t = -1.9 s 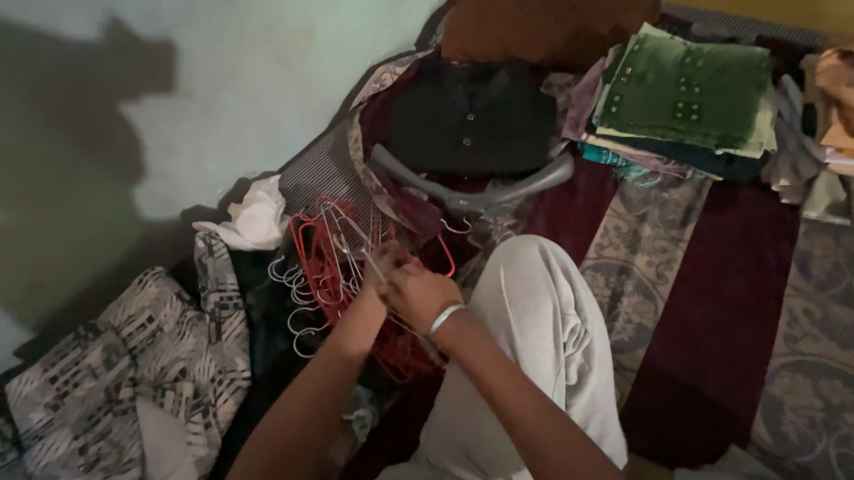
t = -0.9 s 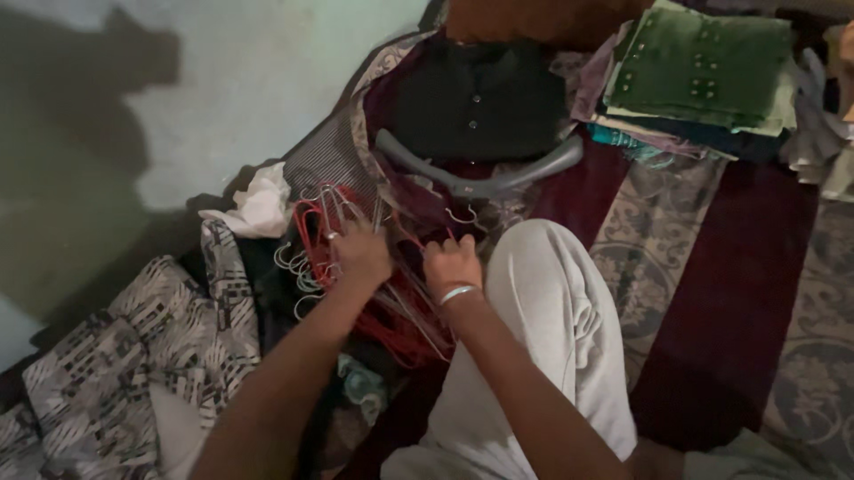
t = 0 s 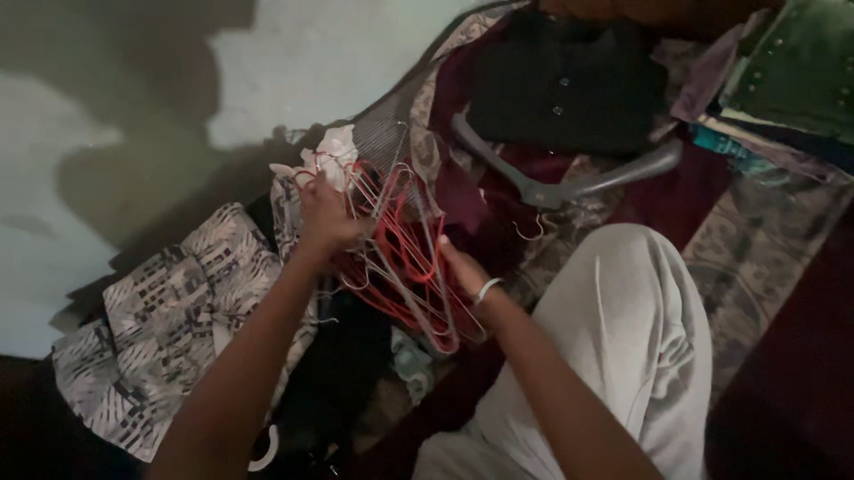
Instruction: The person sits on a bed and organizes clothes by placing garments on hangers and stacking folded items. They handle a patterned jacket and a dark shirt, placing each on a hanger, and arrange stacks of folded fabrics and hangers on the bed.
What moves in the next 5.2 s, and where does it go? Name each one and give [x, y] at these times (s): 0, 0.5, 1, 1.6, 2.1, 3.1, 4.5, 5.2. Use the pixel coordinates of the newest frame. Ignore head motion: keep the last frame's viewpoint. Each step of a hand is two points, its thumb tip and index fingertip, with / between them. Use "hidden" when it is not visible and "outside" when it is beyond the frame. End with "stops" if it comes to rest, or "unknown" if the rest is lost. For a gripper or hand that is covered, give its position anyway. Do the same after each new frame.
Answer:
bunch of red and silver wire hangers: [387, 256] [372, 265] [322, 217] [403, 245] [412, 249] [408, 250] [400, 250] [396, 253]
red wire hanger: hidden hidden [374, 133] [437, 192] [444, 200] [434, 187] [412, 179] [431, 195]
left hand: [371, 224]/[327, 174] [359, 220]/[324, 179] [283, 194]/[254, 141] [357, 226]/[349, 196] [412, 233]/[395, 198] [381, 216]/[383, 197] [369, 207]/[370, 199] [369, 217]/[363, 182]
right hand: [449, 240]/[448, 257] [398, 280]/[402, 260] [374, 257]/[395, 193] [449, 248]/[462, 233] [469, 231]/[478, 223] [467, 228]/[472, 219] [440, 231]/[442, 227] [453, 226]/[456, 216]

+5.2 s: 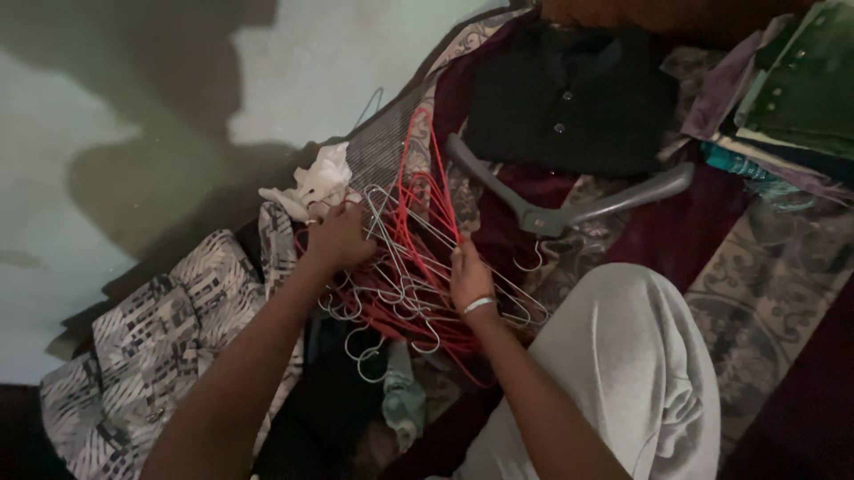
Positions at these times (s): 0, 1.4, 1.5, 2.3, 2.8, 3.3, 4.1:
bunch of red and silver wire hangers: [398, 283] [394, 290] [397, 291] [419, 301] [409, 292] [406, 286] [407, 285]
red wire hanger: [434, 220] [429, 234] [429, 235] [474, 221] [469, 220] [457, 201] [782, 179]
left hand: [368, 246]/[362, 208] [362, 233]/[364, 231] [360, 246]/[366, 232] [411, 232]/[415, 206] [397, 221]/[408, 200] [403, 216]/[405, 193] [615, 179]/[619, 162]
right hand: [457, 253]/[460, 241] [444, 258]/[451, 261] [448, 255]/[455, 258] [519, 228]/[514, 234] [498, 249]/[504, 254] [480, 255]/[479, 242] [805, 257]/[773, 250]

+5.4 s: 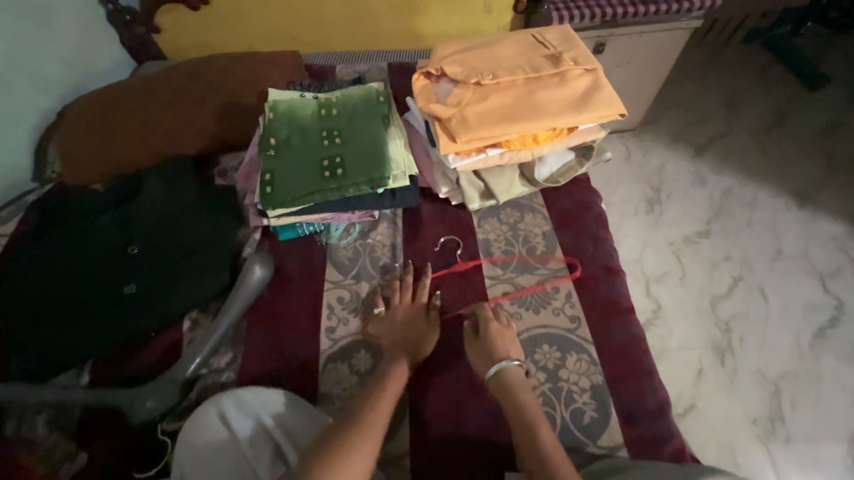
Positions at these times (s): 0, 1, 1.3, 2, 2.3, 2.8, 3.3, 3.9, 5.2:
red wire hanger: [474, 284] [456, 285] stops
folded orange shirt: [518, 87] [518, 87] [519, 95] [544, 90] [529, 87] [525, 94] [534, 88] [554, 104] [513, 80]
right hand: [467, 320]/[471, 308] [473, 171]/[469, 123] [455, 166]/[454, 113] [531, 89]/[526, 90] [500, 97]/[503, 75] [426, 135]/[415, 132] [439, 110]/[445, 88] [446, 96]/[445, 92] [515, 70]/[516, 53]

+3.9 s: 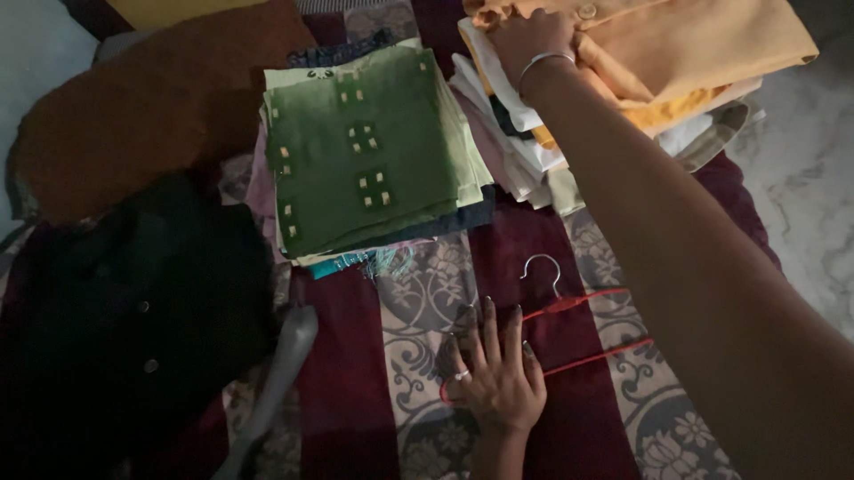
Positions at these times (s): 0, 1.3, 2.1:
folded orange shirt: [667, 40] [640, 7] [641, 353]
left hand: [524, 348]/[511, 308] [520, 327]/[508, 292] [478, 355]/[512, 332]
right hand: [509, 46]/[505, 40] outside [568, 428]/[547, 400]

